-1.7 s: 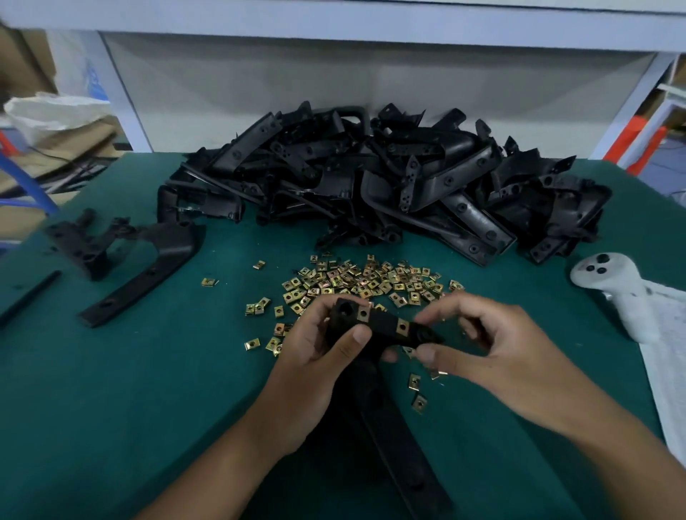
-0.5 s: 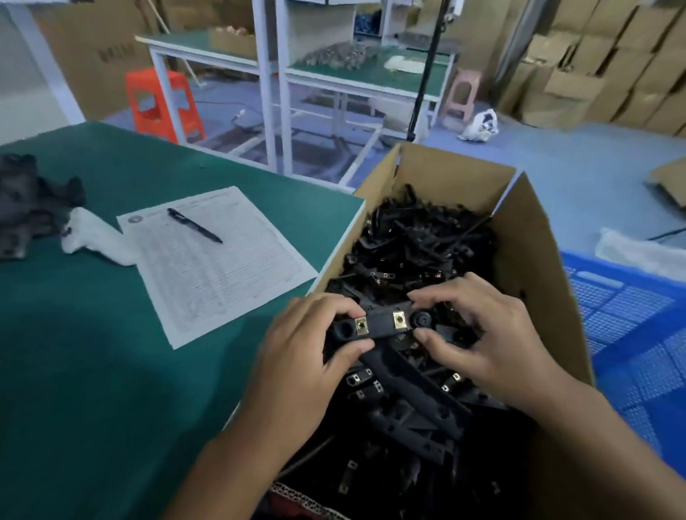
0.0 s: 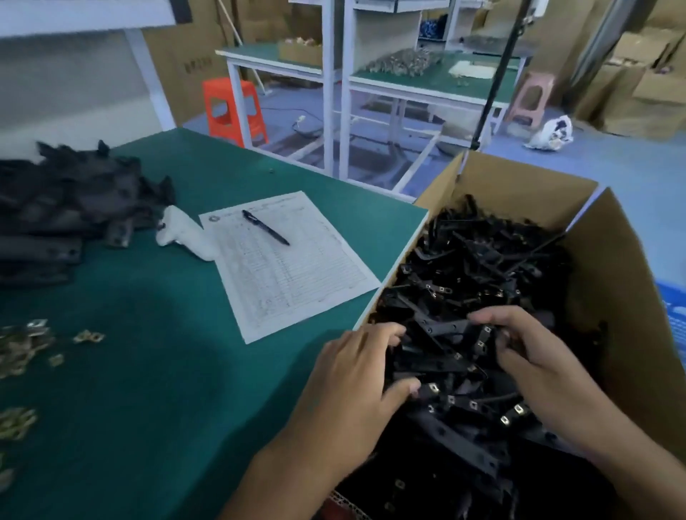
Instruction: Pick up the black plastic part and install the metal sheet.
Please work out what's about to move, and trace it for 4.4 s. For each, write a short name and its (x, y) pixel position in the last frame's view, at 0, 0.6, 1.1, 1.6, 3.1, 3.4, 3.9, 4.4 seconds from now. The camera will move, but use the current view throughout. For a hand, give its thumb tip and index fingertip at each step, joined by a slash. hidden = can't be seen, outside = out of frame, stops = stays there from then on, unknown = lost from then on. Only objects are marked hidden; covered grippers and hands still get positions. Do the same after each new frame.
left hand: (421, 374)/(410, 320) outside outside outside outside outside outside outside
right hand: (502, 347)/(465, 333) outside outside outside outside outside outside outside

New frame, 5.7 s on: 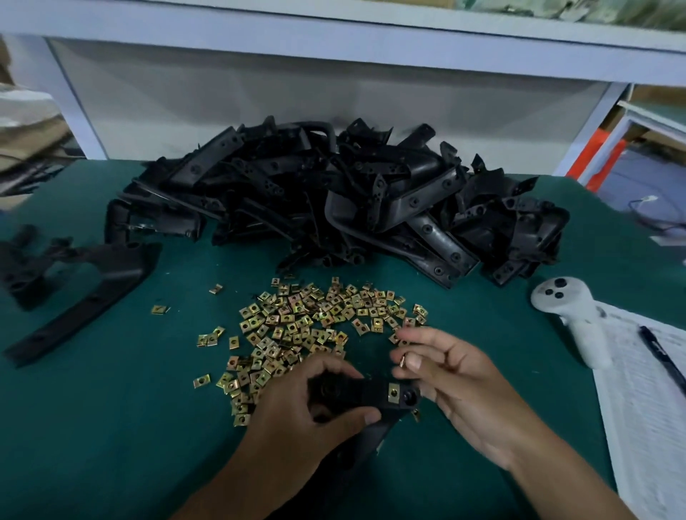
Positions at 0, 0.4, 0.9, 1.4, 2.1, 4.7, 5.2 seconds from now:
black plastic part: (364, 429) (359, 437) (360, 445) (357, 458) (355, 448) hidden hidden
brass metal clip: (394, 393) (394, 393) (402, 401) (416, 422) hidden hidden hidden
brass metal clip: (403, 361) (392, 353) (396, 359) (383, 388) (369, 393) hidden hidden
left hand: (378, 419)/(361, 375) (382, 420)/(364, 376) (377, 415)/(358, 388) (383, 428)/(369, 410) (378, 409)/(368, 375) unknown
right hand: (408, 360)/(394, 335) (409, 355)/(403, 332) (400, 358)/(395, 347) (391, 384)/(384, 377) (383, 398)/(367, 380) unknown

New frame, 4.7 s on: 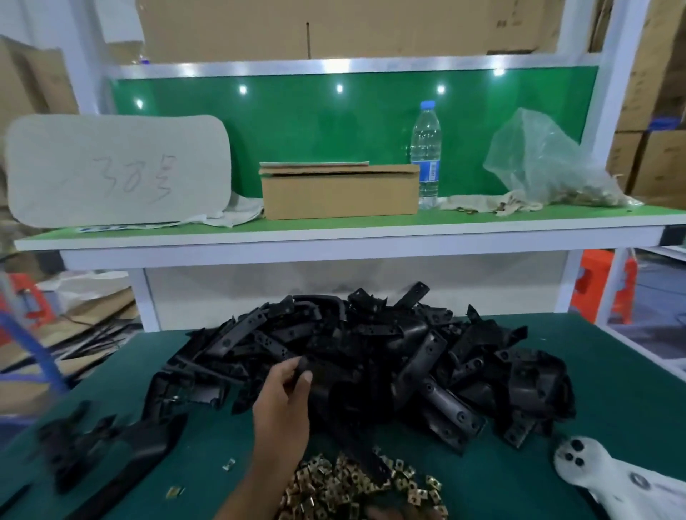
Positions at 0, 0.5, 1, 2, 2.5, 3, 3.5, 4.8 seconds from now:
brass metal clip: hidden hidden (388, 508) outside outside outside outside outside

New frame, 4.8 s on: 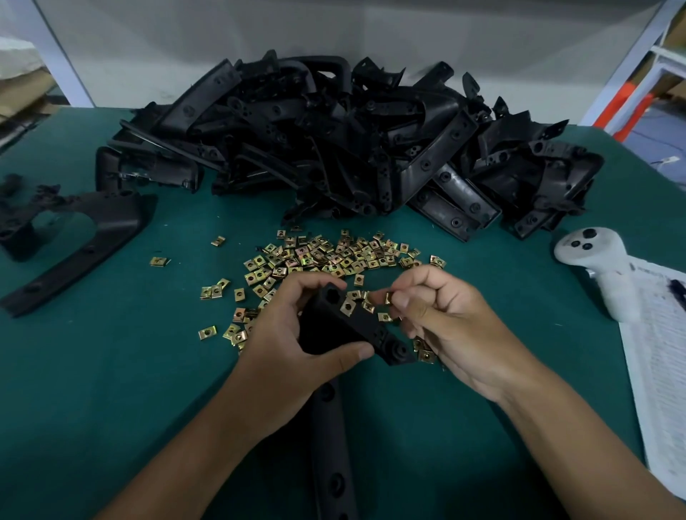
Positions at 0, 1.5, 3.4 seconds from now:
brass metal clip: (347, 307) (333, 299) hidden
brass metal clip: (389, 298) (377, 310) hidden
left hand: (370, 348)/(343, 287) (366, 339)/(331, 287) (546, 334)/(534, 310)
right hand: (392, 298)/(390, 293) (394, 298)/(374, 298) outside

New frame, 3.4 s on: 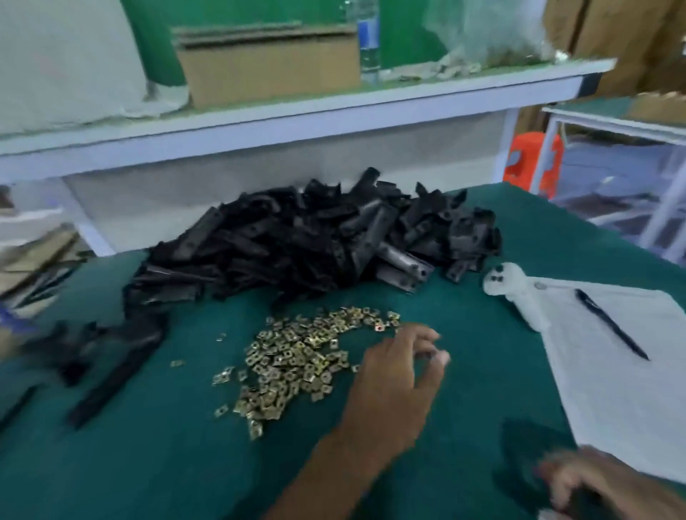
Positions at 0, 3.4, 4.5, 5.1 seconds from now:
brass metal clip: hidden (357, 335) (346, 355) (338, 366)
left hand: (446, 350)/(440, 336) (344, 343)/(372, 360) (338, 384)/(331, 374) (334, 373)/(324, 370)
right hand: outside/(535, 519) (357, 333)/(347, 331) (349, 348)/(342, 348) (354, 337)/(340, 357)

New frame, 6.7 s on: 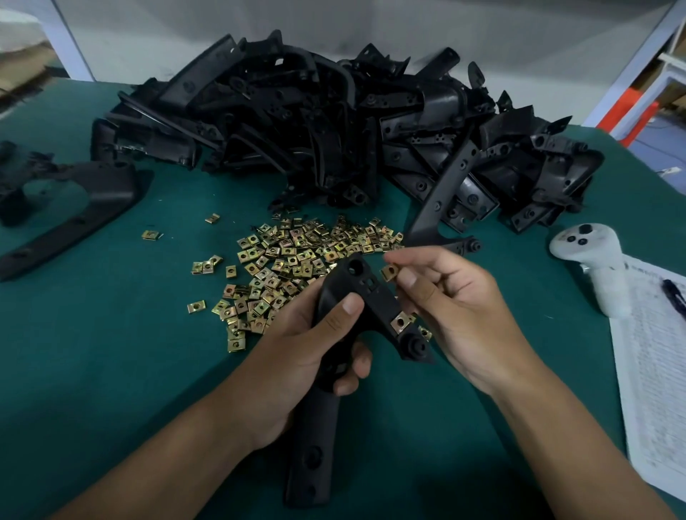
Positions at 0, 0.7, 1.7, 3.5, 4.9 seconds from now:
brass metal clip: (389, 272) (385, 277) (363, 280) hidden hidden
left hand: (365, 301)/(378, 298) (366, 306)/(382, 300) (358, 289)/(369, 280) (371, 197)/(365, 192) (271, 219)/(255, 263)
right hand: (398, 267)/(384, 254) (396, 279)/(379, 263) (374, 303)/(359, 267) (431, 413)/(424, 350) (383, 307)/(376, 291)

